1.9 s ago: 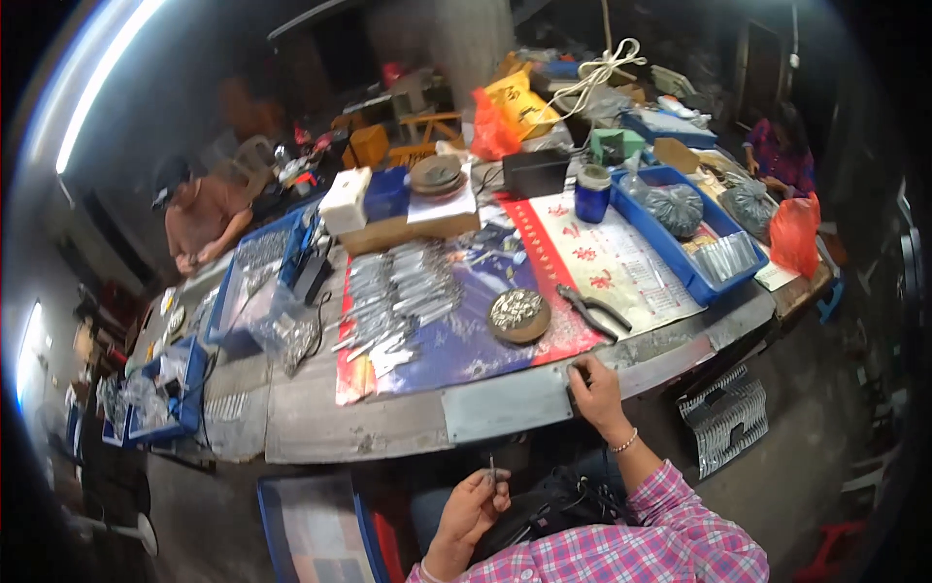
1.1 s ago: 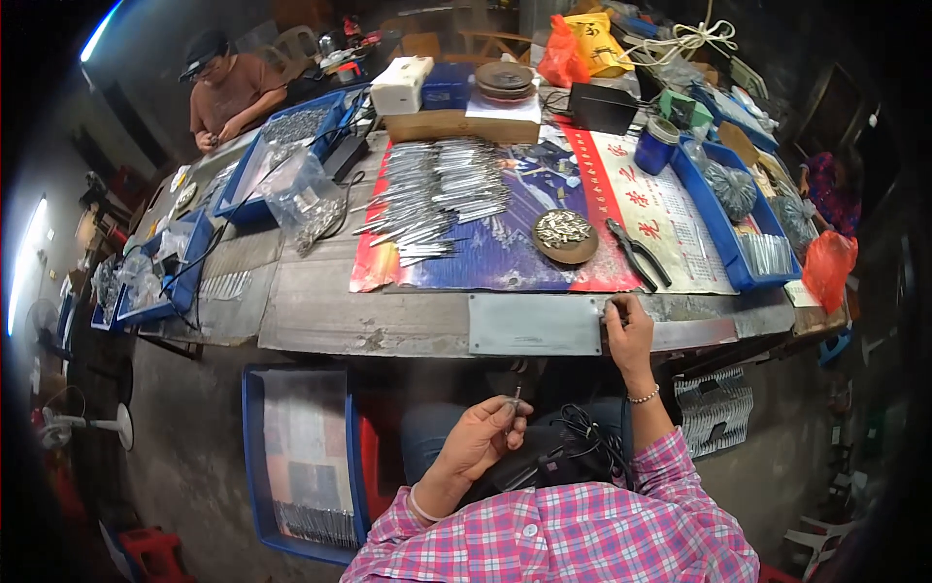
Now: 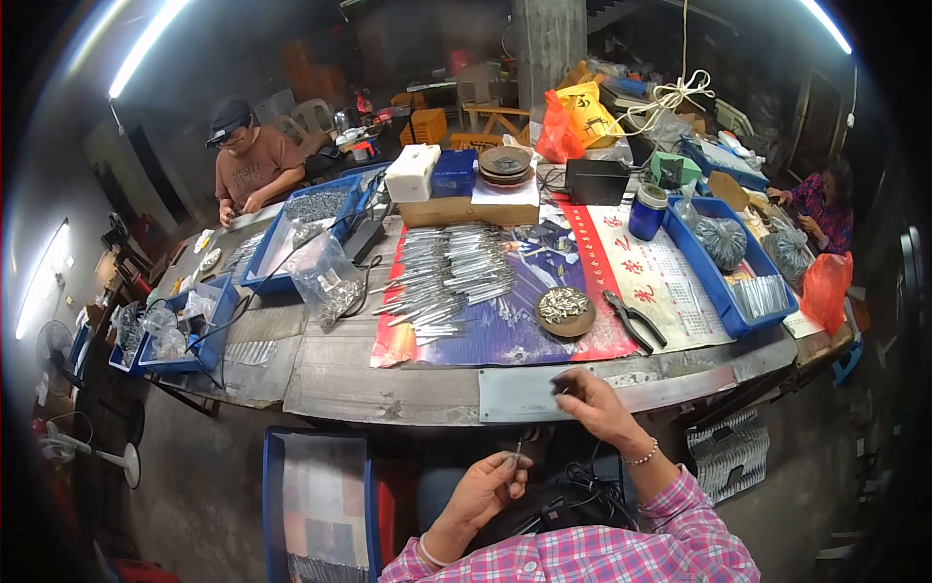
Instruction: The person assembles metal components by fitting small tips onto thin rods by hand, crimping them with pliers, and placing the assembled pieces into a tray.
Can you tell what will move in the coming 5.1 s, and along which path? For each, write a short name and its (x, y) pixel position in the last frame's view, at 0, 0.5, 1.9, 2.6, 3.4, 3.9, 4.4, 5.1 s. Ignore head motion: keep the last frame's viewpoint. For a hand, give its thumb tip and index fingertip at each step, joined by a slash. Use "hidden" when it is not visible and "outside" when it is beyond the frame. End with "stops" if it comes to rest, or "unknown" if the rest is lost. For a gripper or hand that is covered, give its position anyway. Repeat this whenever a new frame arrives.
thin silver metal rod with tip: (517, 455) (519, 462) (555, 434) (537, 443) (535, 439) (536, 422) stops
small dark metal sleeve: (564, 386) hidden (561, 417) (621, 362) (592, 374) (538, 410) hidden hidden
left hand: (509, 458)/(525, 461) (513, 462)/(531, 466) (548, 443)/(560, 452) (532, 449)/(546, 456) (530, 446)/(544, 453) (530, 429)/(545, 435) stops
right hand: (565, 395)/(561, 381) (523, 449)/(518, 452) (564, 413)/(558, 410) (613, 360)/(612, 361) (587, 374)/(590, 361) (544, 402)/(536, 400) (531, 413)/(525, 412) (536, 411)/(533, 416)

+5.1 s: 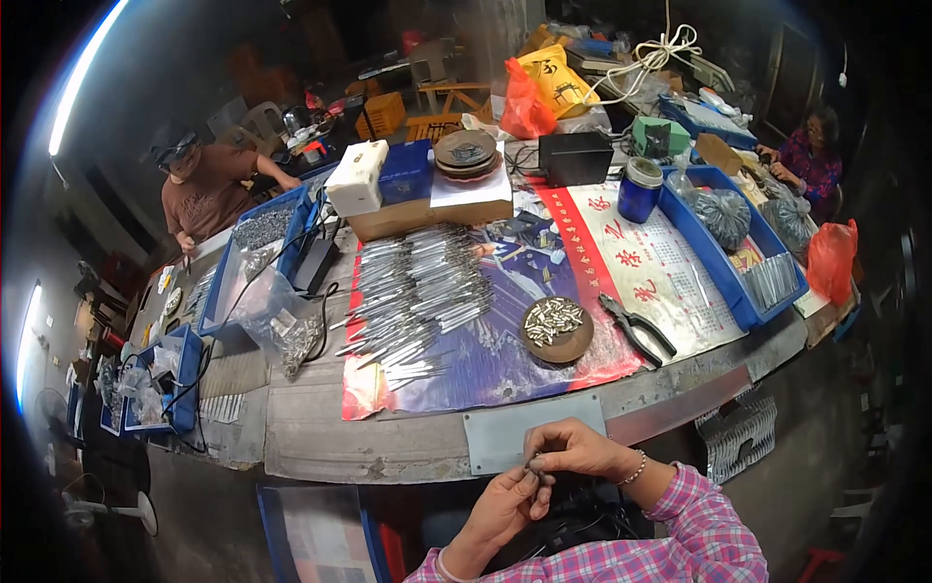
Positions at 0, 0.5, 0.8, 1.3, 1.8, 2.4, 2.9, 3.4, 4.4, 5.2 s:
thin silver metal rod with tip: (530, 466) (511, 475) (531, 475) (542, 473) (546, 480) (544, 486) (542, 483) (540, 486) (532, 491) (544, 488)
left hand: (528, 471)/(545, 477) (523, 479)/(533, 472) (525, 479)/(539, 483) (542, 484)/(555, 488) (546, 494)/(560, 497) (541, 493)/(556, 494) (539, 492)/(555, 495) (537, 496)/(553, 497) (530, 500)/(547, 502) (545, 497)/(559, 501)
right hand: (535, 463)/(532, 465) (519, 467)/(528, 469) (545, 446)/(540, 442) (598, 392)/(597, 391) (591, 388)/(592, 382) (578, 395)/(583, 384) (575, 396)/(582, 376) (578, 397)/(582, 379) (583, 394)/(584, 380) (585, 392)/(585, 380)

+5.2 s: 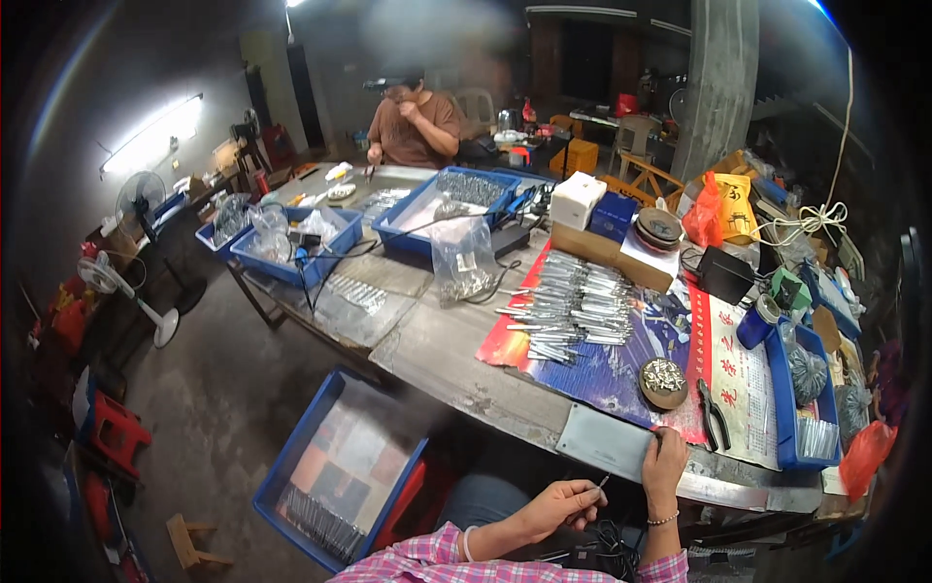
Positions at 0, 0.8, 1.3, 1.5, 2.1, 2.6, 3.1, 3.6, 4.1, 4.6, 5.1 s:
thin silver metal rod with tip: (600, 485) (577, 481) (593, 483) (591, 486) (583, 495) (599, 486) (593, 476) (603, 482) (600, 486) (594, 502) (596, 487)
left hand: (597, 492)/(602, 503) (576, 482)/(582, 496) (581, 481)/(589, 495) (591, 474)/(591, 480) (575, 496)/(579, 509) (600, 478)/(605, 490) (594, 480)/(593, 485) (601, 485)/(605, 499) (599, 488)/(602, 502) (598, 492)/(604, 510) (595, 489)/(596, 502)
right hand: (654, 442)/(659, 433) (591, 474)/(584, 476) (602, 475)/(597, 478) (600, 461)/(602, 467) (596, 480)/(594, 487) (613, 463)/(608, 468) (602, 462)/(601, 470) (622, 461)/(616, 464) (618, 464)/(614, 468) (616, 480)/(609, 483) (603, 472)/(607, 478)

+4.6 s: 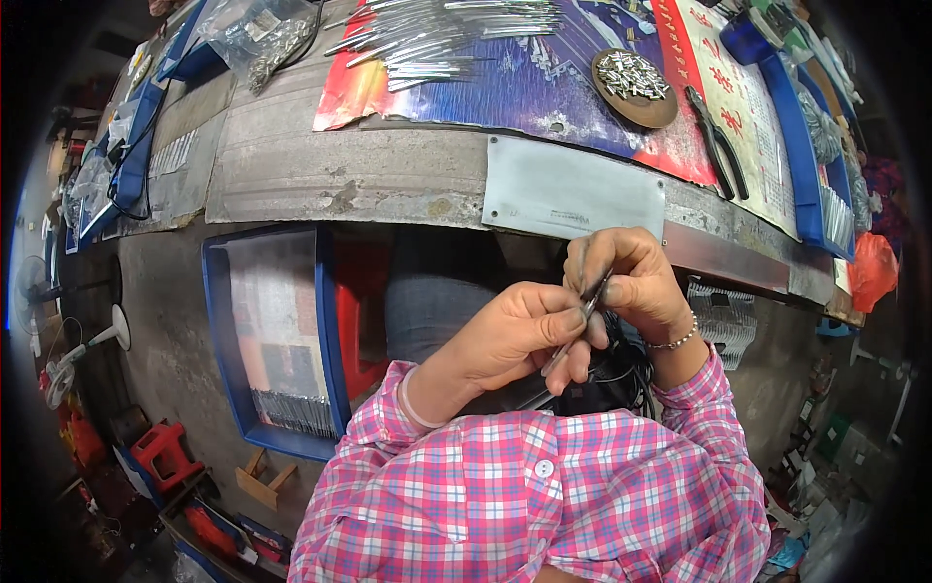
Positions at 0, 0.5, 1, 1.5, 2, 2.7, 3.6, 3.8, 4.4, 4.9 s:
thin silver metal rod with tip: (574, 329) (572, 288) (554, 267) (535, 245) (514, 264) hidden (564, 268) (566, 241) (574, 259) (596, 251)
black-handled pliers: (715, 138) (715, 138) (715, 138) (715, 138) (715, 138) (715, 138) (715, 138) (715, 138) (709, 132) (729, 205)
left hand: (578, 307)/(594, 337) (571, 288)/(578, 308) (571, 270)/(568, 276) (554, 265)/(561, 259) (538, 264)/(537, 251) (532, 241)/(542, 238) (563, 236)/(574, 248) (568, 210)/(595, 229) (571, 240)/(599, 260) (596, 235)/(618, 257)
right hand: (607, 291)/(594, 285) (578, 265)/(587, 270) (564, 246)/(583, 255) (573, 282)/(559, 250) (531, 304)/(518, 287) (533, 282)/(527, 252) (545, 298)/(551, 321) (559, 257)/(558, 300) (704, 150)/(728, 138) (742, 236)/(711, 257)

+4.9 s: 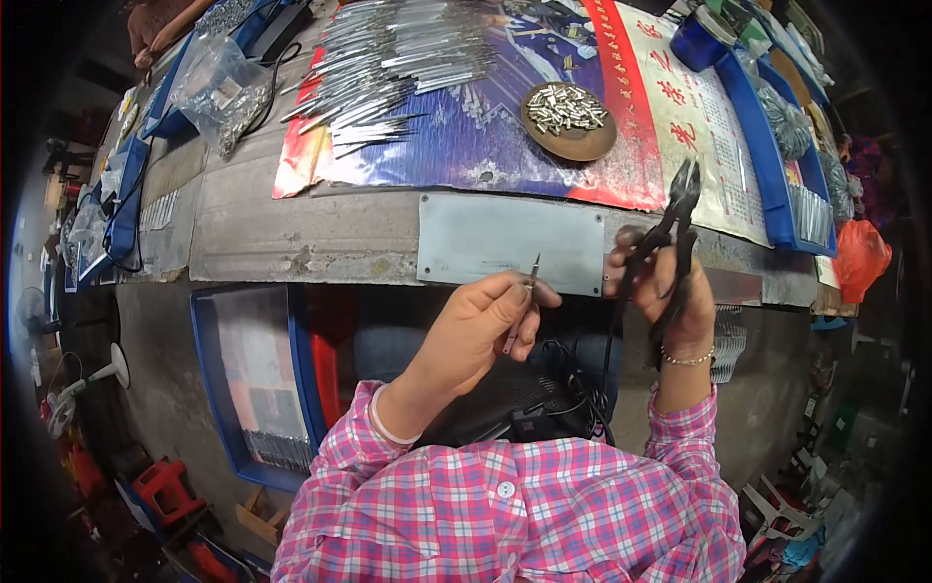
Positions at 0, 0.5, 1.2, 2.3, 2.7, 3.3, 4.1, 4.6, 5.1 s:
thin silver metal rod with tip: (524, 299) (538, 292) (532, 296) (519, 322) (509, 325) (466, 287) (523, 334) (521, 348) (522, 345)
black-handled pliers: (671, 233) (581, 297) (569, 302) (561, 326) (560, 318) (675, 177) (667, 166) stops
left hand: (521, 284)/(550, 302) (528, 294)/(555, 311) (520, 294)/(547, 317) (506, 314)/(519, 355) (515, 305)/(522, 344) (472, 304)/(491, 306) (513, 327)/(546, 355) (513, 348)/(530, 378) (518, 332)/(526, 336)
right hand: (687, 264)/(658, 289) (599, 368)/(571, 360) (565, 361)/(552, 334) (558, 371)/(564, 357) (555, 362)/(565, 349) (662, 205)/(683, 209) (541, 311)/(535, 314) (535, 336)/(537, 333) (523, 310)/(530, 316)

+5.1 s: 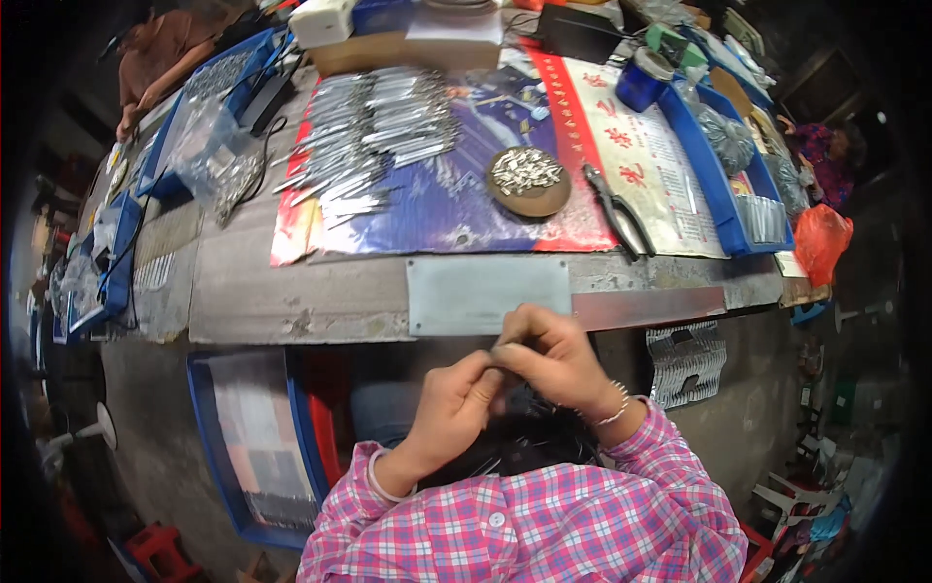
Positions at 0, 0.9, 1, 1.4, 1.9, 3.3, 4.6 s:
thin silver metal rod with tip: (506, 379) (507, 375) (507, 376) (492, 372) (495, 377) (479, 388) (442, 391)
small dark metal sleeve: (517, 354) (522, 348) (522, 350) (511, 338) (512, 351) (535, 265) (464, 300)
left hand: (501, 369)/(508, 373) (502, 377)/(517, 407) (503, 378)/(518, 408) (484, 374)/(503, 404) (488, 381)/(506, 412) (471, 394)/(489, 424) (431, 396)/(454, 421)
right hand: (502, 350)/(509, 354) (524, 340)/(528, 343) (526, 342)/(526, 340) (526, 326)/(515, 329) (511, 348)/(516, 347) (547, 254)/(534, 264) (467, 285)/(463, 297)

